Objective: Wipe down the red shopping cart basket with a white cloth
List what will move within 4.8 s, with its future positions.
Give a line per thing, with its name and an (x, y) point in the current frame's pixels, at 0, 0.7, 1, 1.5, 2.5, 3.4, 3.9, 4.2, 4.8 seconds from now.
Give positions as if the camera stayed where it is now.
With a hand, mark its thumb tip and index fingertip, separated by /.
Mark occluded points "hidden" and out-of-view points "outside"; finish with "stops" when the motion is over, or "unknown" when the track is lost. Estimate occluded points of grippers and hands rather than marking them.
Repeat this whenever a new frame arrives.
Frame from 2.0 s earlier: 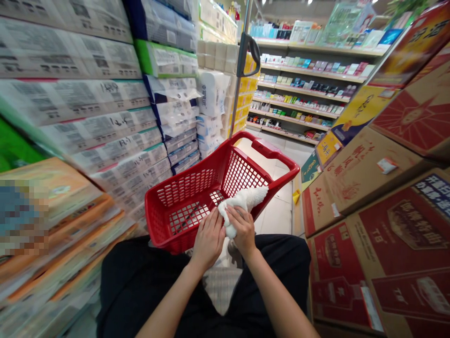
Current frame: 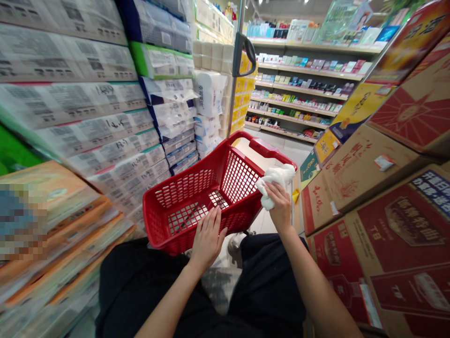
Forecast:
white cloth: (275, 183) (269, 188) (264, 191) (254, 197) (271, 185) (282, 178) (238, 205) (280, 180) (243, 202)
right hand: (268, 195)/(262, 185) (259, 200)/(252, 193) (254, 205)/(246, 195) (249, 208)/(241, 200) (265, 197)/(257, 188) (275, 192)/(268, 182) (233, 219)/(225, 210) (271, 195)/(264, 184) (239, 215)/(229, 206)

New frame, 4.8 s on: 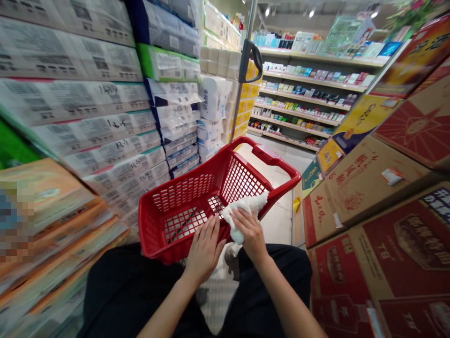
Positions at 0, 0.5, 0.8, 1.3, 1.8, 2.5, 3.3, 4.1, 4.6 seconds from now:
white cloth: (243, 211) (263, 200) (238, 214) (271, 196) (257, 205) (238, 214) (237, 215) (237, 215) (274, 194)
right hand: (239, 225)/(229, 215) (252, 218)/(244, 205) (229, 231)/(222, 220) (259, 211)/(252, 199) (251, 216)/(242, 207) (230, 227)/(222, 217) (227, 231)/(221, 219) (225, 232)/(219, 219) (264, 209)/(258, 196)

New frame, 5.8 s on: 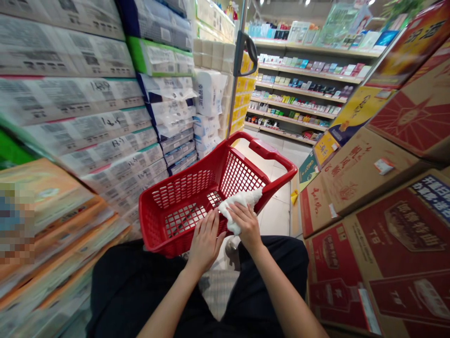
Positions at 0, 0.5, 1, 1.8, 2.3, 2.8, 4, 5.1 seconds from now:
white cloth: (239, 206) (262, 193) (269, 188) (269, 189) (236, 206) (229, 218) (307, 191) (294, 197)
red shopping cart basket: (210, 195) (211, 196) (211, 197) (211, 197) (210, 197) (208, 201) (206, 207) (205, 207)
left hand: (223, 232)/(219, 212) (222, 231)/(220, 211) (222, 234)/(222, 213) (223, 238)/(220, 217) (222, 238)/(220, 218) (210, 244)/(211, 226) (259, 228)/(258, 206) (255, 227)/(258, 206)
right hand: (235, 218)/(227, 209) (250, 209)/(244, 197) (263, 202)/(255, 193) (264, 202)/(257, 192) (228, 221)/(221, 210) (220, 232)/(212, 221) (305, 204)/(297, 190) (291, 212)/(280, 201)

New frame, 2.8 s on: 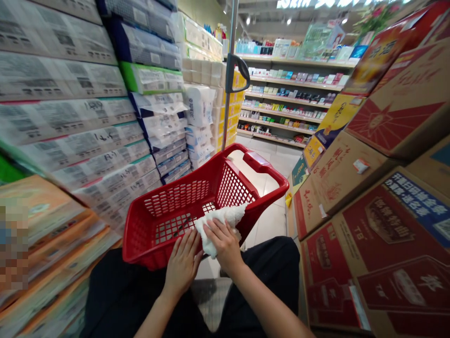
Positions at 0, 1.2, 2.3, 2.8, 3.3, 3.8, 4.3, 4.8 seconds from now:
white cloth: (218, 223) (289, 192) (278, 199) (264, 207) (263, 207) (275, 198) (286, 190) (276, 199)
left hand: (201, 251)/(201, 232) (247, 231)/(245, 210) (244, 230)/(245, 210) (248, 233)/(245, 211) stops
right hand: (210, 237)/(202, 226) (288, 205)/(280, 192) (276, 213)/(265, 203) (258, 223)/(248, 211) (256, 224)/(247, 209) (267, 215)/(258, 199) (285, 204)/(276, 190) (275, 213)/(264, 201)

